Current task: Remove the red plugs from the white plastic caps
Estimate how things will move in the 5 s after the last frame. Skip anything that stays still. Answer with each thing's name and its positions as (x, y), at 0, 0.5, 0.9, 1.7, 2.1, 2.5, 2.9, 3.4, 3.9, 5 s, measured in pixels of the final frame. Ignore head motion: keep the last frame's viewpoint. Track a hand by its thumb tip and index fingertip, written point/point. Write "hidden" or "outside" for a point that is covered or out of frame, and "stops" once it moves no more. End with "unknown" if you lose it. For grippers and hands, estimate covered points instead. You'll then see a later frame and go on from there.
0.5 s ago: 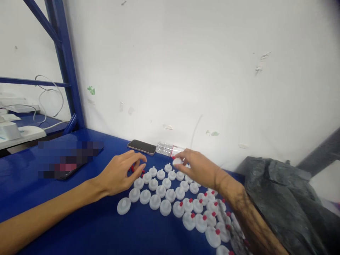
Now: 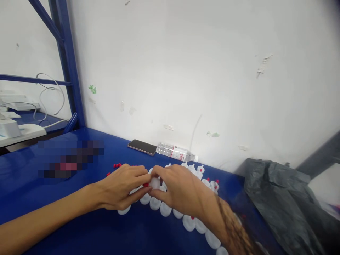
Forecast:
white plastic cap: (155, 183) (179, 160) (213, 157) hidden hidden hidden hidden hidden hidden hidden
white plastic cap: hidden hidden hidden (201, 171) (196, 161) (153, 181) (156, 181) (202, 167) hidden hidden
left hand: (145, 185)/(143, 188) (137, 155)/(125, 170) (139, 161)/(138, 166) (136, 166)/(134, 169) unknown
right hand: (149, 192)/(152, 182) (181, 163)/(174, 160) (211, 161)/(208, 158) (200, 173)/(199, 170) (197, 159)/(198, 160) (152, 182)/(155, 165) (147, 189)/(148, 177) (200, 161)/(201, 162) (201, 173)/(200, 172) unknown

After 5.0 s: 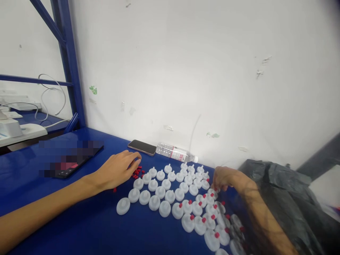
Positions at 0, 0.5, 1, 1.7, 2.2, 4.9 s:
white plastic cap: hidden (220, 169) (196, 158) (157, 176) (154, 168) hidden
small red plug: hidden hidden hidden (151, 184) (144, 167) hidden
left hand: (139, 160)/(140, 162) (139, 160)/(140, 162) (142, 164)/(144, 165) (149, 183)/(149, 184) (144, 168)/(147, 169) unknown

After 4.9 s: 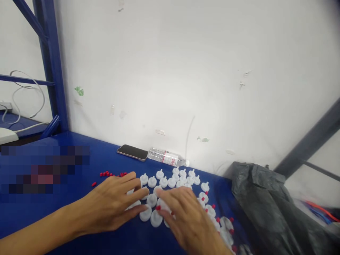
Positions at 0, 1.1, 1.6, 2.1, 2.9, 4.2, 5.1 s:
white plastic cap: hidden hidden hidden hidden hidden (204, 189) (156, 221)
small red plug: hidden hidden hidden hidden hidden (209, 187) (149, 212)

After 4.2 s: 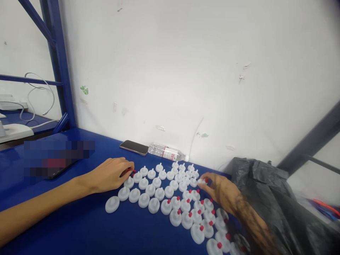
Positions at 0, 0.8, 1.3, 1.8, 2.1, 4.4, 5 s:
white plastic cap: (202, 182) (150, 205) (148, 205) (194, 179) (210, 170) hidden hidden
white plastic cap: hidden hidden hidden hidden hidden (207, 183) (177, 178)
small red plug: (206, 181) (145, 198) hidden hidden hidden hidden hidden
small red plug: hidden hidden hidden hidden hidden (213, 183) (177, 177)
right hand: (201, 182)/(202, 181) (148, 207)/(146, 195) (146, 208)/(144, 197) unknown

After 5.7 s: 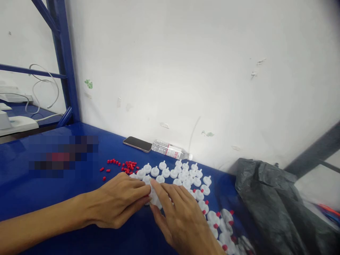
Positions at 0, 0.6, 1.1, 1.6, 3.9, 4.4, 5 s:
white plastic cap: (155, 197) (214, 170) (217, 196) hidden hidden hidden hidden
white plastic cap: hidden hidden hidden (205, 189) (153, 202) (154, 203) (211, 167)
left hand: (145, 199)/(141, 203) (132, 158)/(130, 164) (133, 159)/(135, 160) (131, 167)/(132, 170) unknown
right hand: (153, 202)/(148, 182) (213, 170)/(213, 167) (214, 187)/(218, 193) (203, 189)/(204, 192) (153, 206)/(151, 197) (150, 211)/(151, 198) (211, 168)/(209, 162)

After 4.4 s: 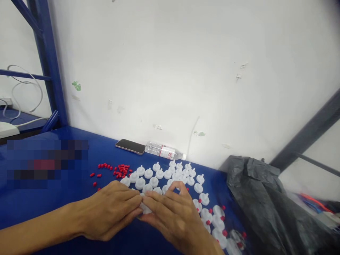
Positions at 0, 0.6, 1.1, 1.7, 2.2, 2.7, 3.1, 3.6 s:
white plastic cap: (146, 206) (202, 166) hidden hidden hidden hidden hidden hidden
white plastic cap: hidden hidden hidden (193, 190) (190, 192) (180, 180) (151, 214) (184, 179)
small red plug: hidden hidden hidden hidden (186, 190) (177, 179) hidden hidden
right hand: (142, 214)/(143, 201) (202, 167)/(201, 161) (194, 175)/(194, 175) (193, 184)/(193, 186) (187, 193)/(184, 191) (180, 182)/(177, 177) (137, 236)/(150, 209) (179, 181)/(178, 174)

